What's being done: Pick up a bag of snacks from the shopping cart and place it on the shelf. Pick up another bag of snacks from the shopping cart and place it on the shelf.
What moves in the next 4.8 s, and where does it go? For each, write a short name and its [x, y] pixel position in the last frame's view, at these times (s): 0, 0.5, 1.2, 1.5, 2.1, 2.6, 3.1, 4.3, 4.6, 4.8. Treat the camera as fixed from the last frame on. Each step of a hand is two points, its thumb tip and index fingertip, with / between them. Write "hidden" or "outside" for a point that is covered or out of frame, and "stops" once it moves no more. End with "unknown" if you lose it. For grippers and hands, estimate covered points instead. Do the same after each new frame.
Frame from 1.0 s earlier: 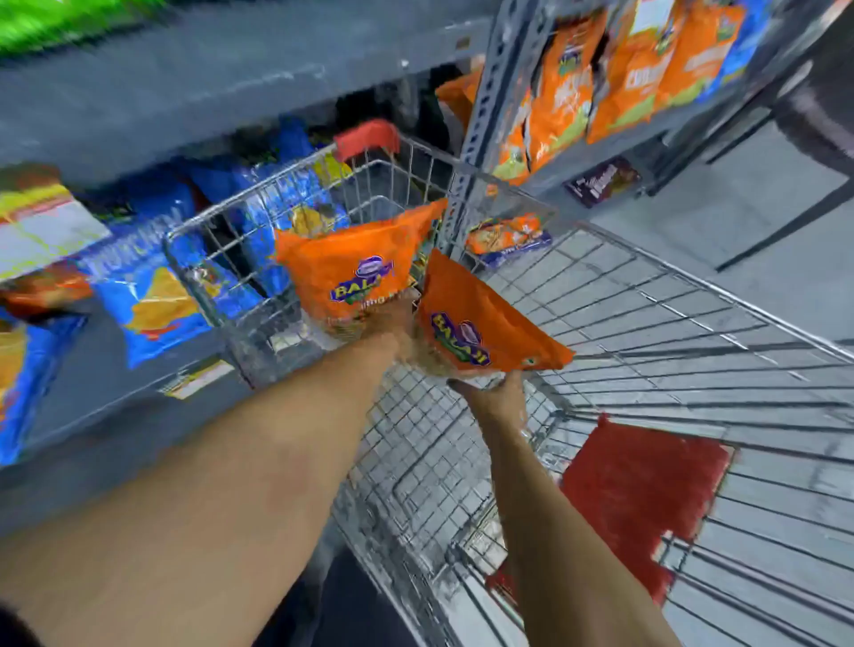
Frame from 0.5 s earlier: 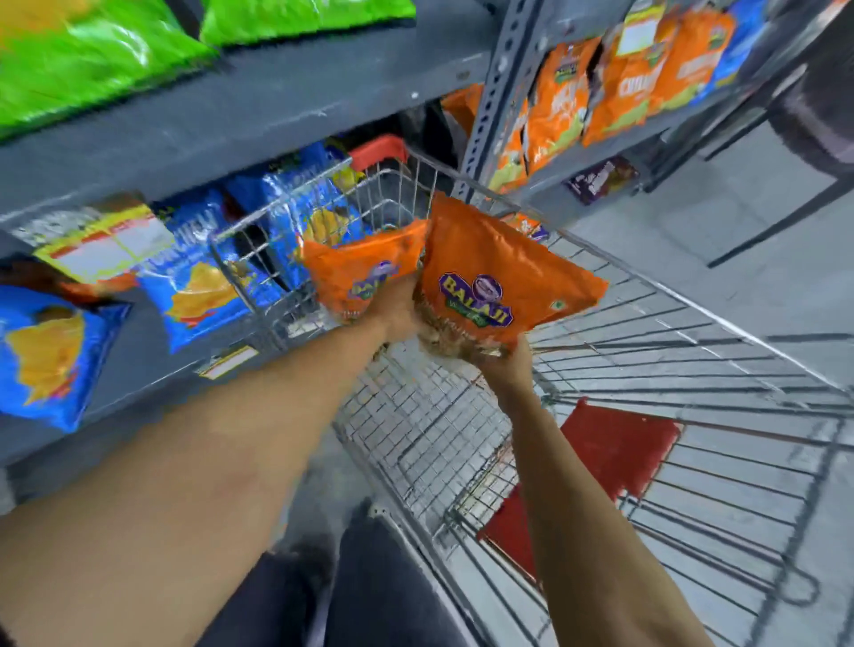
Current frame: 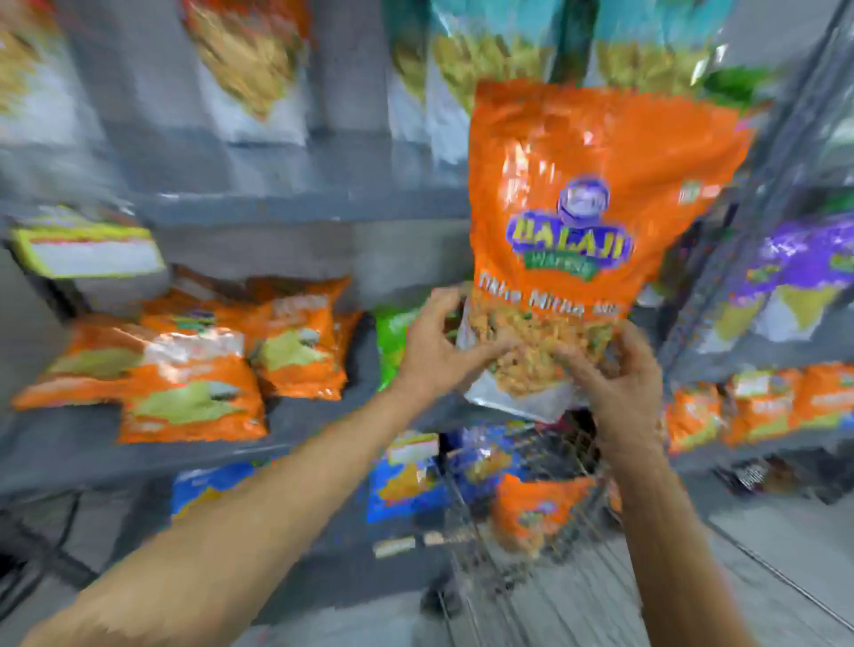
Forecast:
orange Balaji snack mix bag: [571, 247] outside outside stops
orange Balaji snack mix bag: [536, 511] [536, 511] [536, 511] [536, 511] [533, 509] [547, 485] [519, 366] outside outside outside
left hand: [518, 342]/[492, 299] [282, 47]/[255, 34] [375, 248]/[370, 244] [527, 489]/[522, 486] [494, 514]/[493, 517] [524, 502]/[514, 497] [484, 406]/[465, 376] outside outside outside
right hand: [553, 353]/[574, 331] [334, 59]/[348, 50] [539, 239]/[531, 250] [587, 492]/[581, 498] [537, 553]/[539, 523] [556, 532]/[558, 516] [528, 410]/[533, 405] outside outside outside/[18, 94]

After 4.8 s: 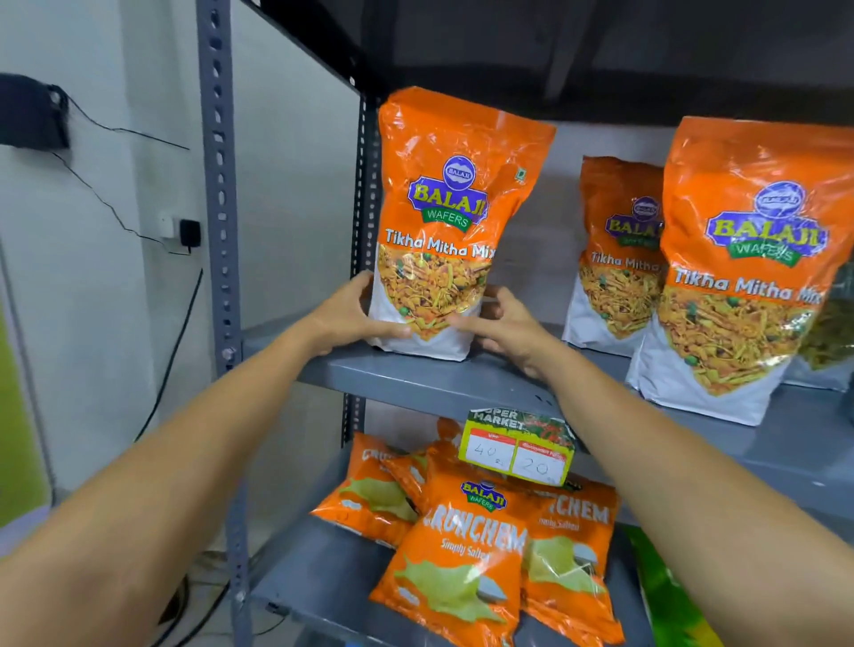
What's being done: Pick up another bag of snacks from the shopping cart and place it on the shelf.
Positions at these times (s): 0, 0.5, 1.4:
left hand: [415, 329]/[400, 282] [399, 326]/[396, 290] [735, 384]/[645, 326]
right hand: [447, 326]/[464, 299] [423, 331]/[451, 292] [757, 384]/[784, 368]

